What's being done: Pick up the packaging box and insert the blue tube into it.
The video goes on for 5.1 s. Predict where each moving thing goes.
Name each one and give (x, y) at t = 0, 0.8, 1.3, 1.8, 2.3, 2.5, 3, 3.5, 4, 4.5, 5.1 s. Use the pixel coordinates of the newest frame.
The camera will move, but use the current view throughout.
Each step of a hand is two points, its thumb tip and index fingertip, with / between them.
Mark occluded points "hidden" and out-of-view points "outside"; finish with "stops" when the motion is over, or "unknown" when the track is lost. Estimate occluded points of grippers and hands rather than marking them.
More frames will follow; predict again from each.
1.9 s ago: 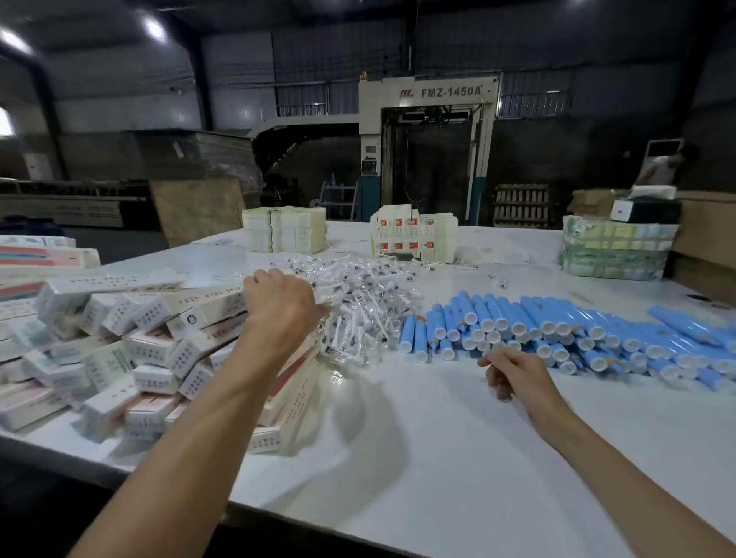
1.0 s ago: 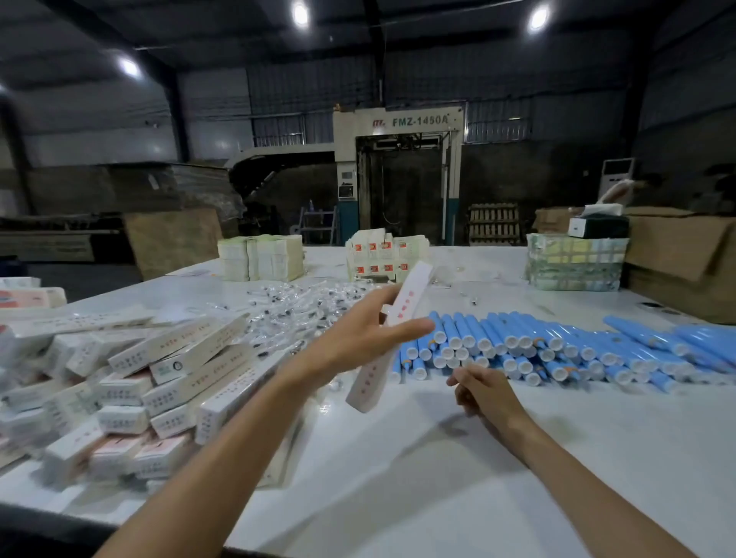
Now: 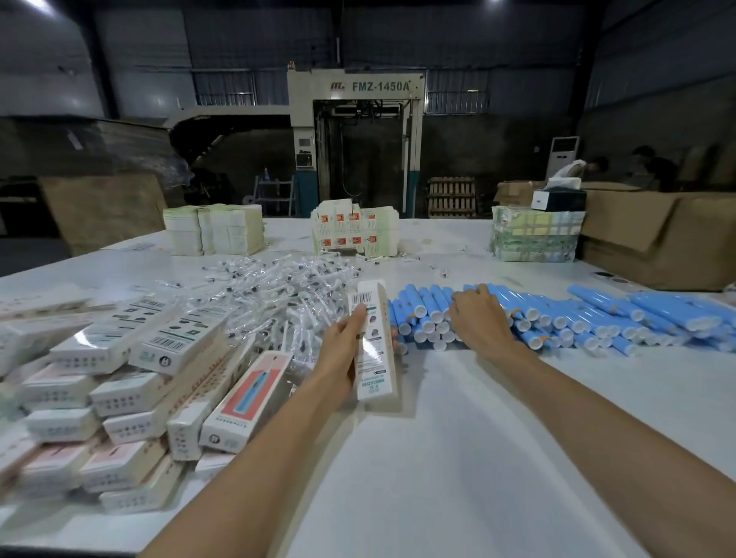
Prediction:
white and pink packaging box: (374, 343) (403, 354) (405, 357) (410, 364) (365, 336) (328, 323) (333, 328) (418, 362) stops
blue tube: hidden (487, 258) (435, 252) (427, 278) hidden hidden hidden hidden hidden hidden hidden
brush head in clear wrapper: hidden hidden hidden hidden hidden hidden hidden (475, 230) (427, 277) hidden hidden
left hand: (366, 309)/(379, 320) (409, 323)/(405, 313) (416, 324)/(406, 313) (422, 326)/(414, 314) (366, 297)/(369, 298) (314, 288)/(324, 293) (311, 304)/(331, 308) (419, 330)/(411, 314) (420, 330)/(411, 313) (419, 328)/(408, 309) (418, 329)/(407, 288)
right hand: (467, 304)/(464, 314) (484, 282)/(491, 257) (416, 268)/(436, 250) (418, 282)/(429, 289) (418, 295)/(411, 294) (355, 315)/(352, 314) (347, 307)/(339, 319) (472, 228)/(487, 204) (425, 275)/(430, 259) (438, 290)/(445, 272) (427, 313)/(423, 299)

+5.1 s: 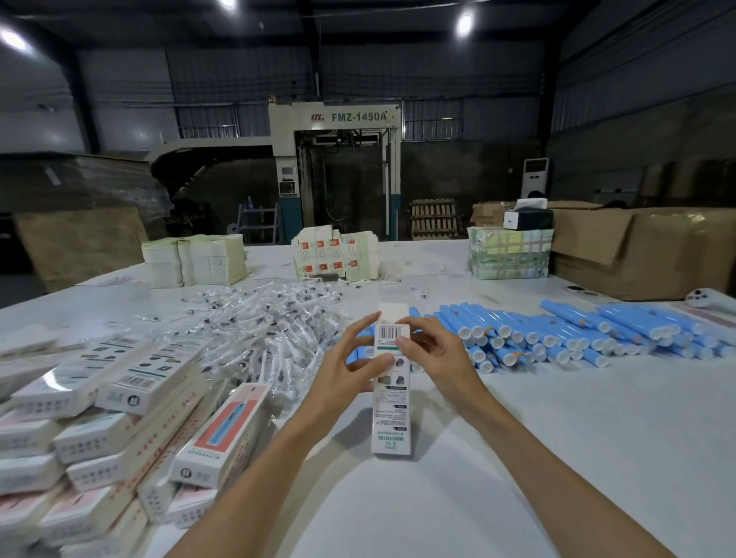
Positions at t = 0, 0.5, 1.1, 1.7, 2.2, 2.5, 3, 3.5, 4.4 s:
white and pink packaging box: (392, 388) (397, 402) (397, 404) (400, 404) (404, 412) (402, 409) (401, 408) (388, 390) (539, 374)
left hand: (390, 353)/(379, 313) (396, 364)/(393, 333) (399, 362)/(392, 328) (404, 363)/(384, 323) (407, 374)/(400, 329) (403, 369)/(394, 331) (402, 365)/(391, 332) (382, 359)/(359, 336) (389, 386)/(406, 369)
right hand: (399, 337)/(394, 323) (425, 323)/(422, 316) (421, 319)/(413, 329) (414, 324)/(407, 327) (413, 334)/(406, 336) (410, 332)/(402, 336) (407, 340)/(402, 340) (387, 349)/(390, 327) (533, 361)/(539, 358)

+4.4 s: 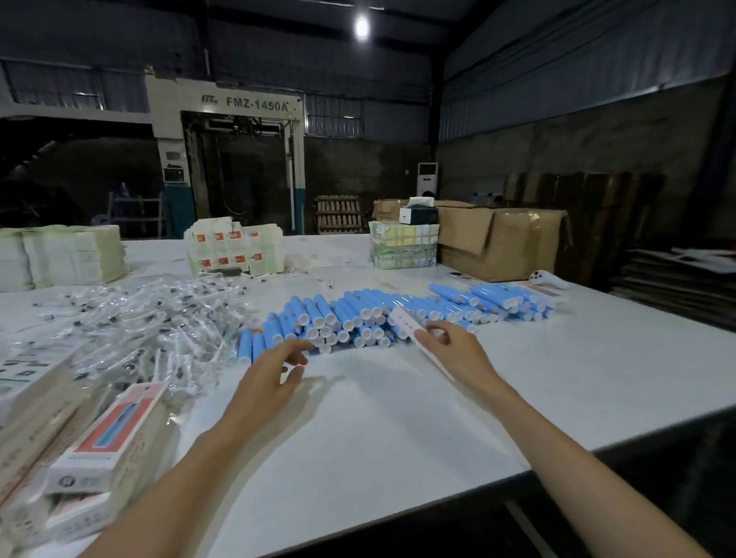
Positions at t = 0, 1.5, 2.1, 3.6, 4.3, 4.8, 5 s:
white and pink packaging box: (421, 338) (530, 356) stops
white and pink packaging box: (112, 433) (112, 433) hidden (249, 367) (271, 370) (275, 374) (277, 374)
blue tube: hidden hidden hidden hidden (333, 271) (299, 272) (297, 280)
left hand: (297, 367)/(312, 348) (260, 371)/(274, 361) (157, 397)/(125, 395) (249, 329)/(239, 331) (281, 339)/(267, 316) (286, 343)/(270, 318) (290, 342)/(272, 316)
right hand: (418, 330)/(423, 328) (317, 363)/(317, 372) (314, 364)/(310, 373) (346, 322)/(336, 321) (318, 282)/(362, 237) (292, 292)/(309, 226) (293, 293)/(301, 243)

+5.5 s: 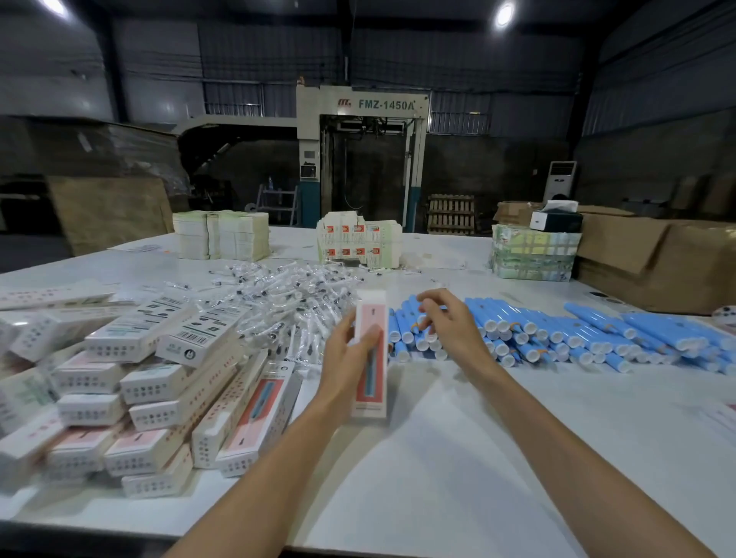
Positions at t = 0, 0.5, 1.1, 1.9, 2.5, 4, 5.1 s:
white and pink packaging box: (370, 359) (333, 345) (340, 340) (414, 370) (422, 373) (449, 402) (450, 399)
brush head in clear wrapper: hidden hidden hidden (450, 267) (411, 299) hidden hidden
left hand: (376, 327)/(366, 310) (324, 316)/(316, 301) (334, 309)/(325, 294) (410, 338)/(395, 314) (414, 337)/(396, 311) (434, 356)/(423, 322) (434, 355)/(414, 311)
right hand: (427, 303)/(418, 303) (324, 359)/(319, 343) (328, 338)/(326, 336) (478, 255)/(472, 247) (417, 297)/(411, 298) (446, 321)/(441, 316) (448, 326)/(436, 324)

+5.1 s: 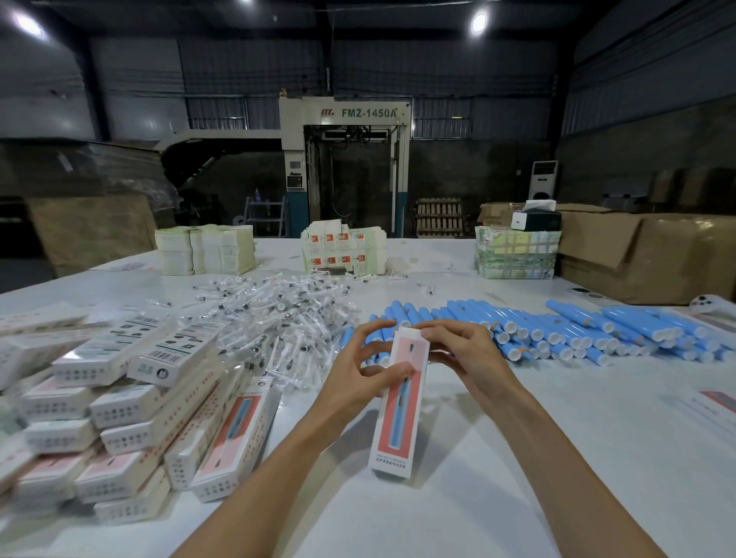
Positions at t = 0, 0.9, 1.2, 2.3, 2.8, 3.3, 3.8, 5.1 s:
white and pink packaging box: (400, 405) (408, 408) (398, 392) outside outside outside outside hidden
white and pink packaging box: (175, 351) (175, 351) (175, 351) (175, 351) (175, 351) (175, 351) (175, 351) (342, 343)
left hand: (410, 361)/(390, 318) (402, 357)/(390, 327) (385, 355)/(359, 339) (393, 382)/(409, 380) (384, 388)/(408, 385) (386, 390)/(407, 391) (332, 378)/(335, 360) (348, 334)/(344, 333)
right hand: (424, 330)/(413, 329) (410, 339)/(402, 336) (381, 356)/(390, 336) (691, 418)/(683, 394) outside (595, 360)/(586, 342) (391, 363)/(384, 365) (392, 363)/(382, 364)

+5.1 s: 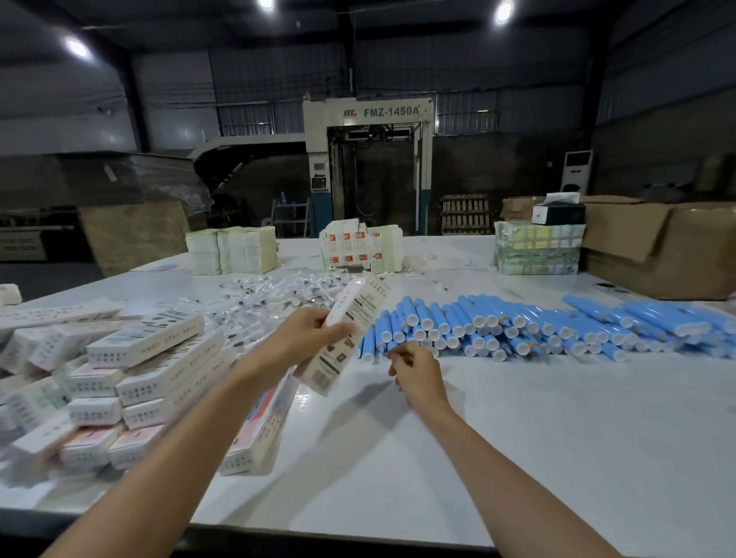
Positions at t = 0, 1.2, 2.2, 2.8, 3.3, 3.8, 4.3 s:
white and pink packaging box: (343, 334) (361, 357) (362, 356) (366, 365) (369, 367) (311, 341) (294, 335)
blue tube: hidden hidden (446, 290) (405, 271) (393, 290) hidden hidden
left hand: (350, 326)/(347, 325) (359, 331)/(363, 329) (369, 328)/(363, 316) (377, 330)/(371, 316) (381, 332)/(376, 318) (309, 314)/(318, 308) (290, 311)/(297, 305)
right hand: (396, 355)/(387, 356) (428, 308)/(426, 304) (430, 309)/(454, 281) (387, 292)/(399, 278) (385, 294)/(386, 306) (355, 348)/(347, 342) (322, 375)/(319, 366)

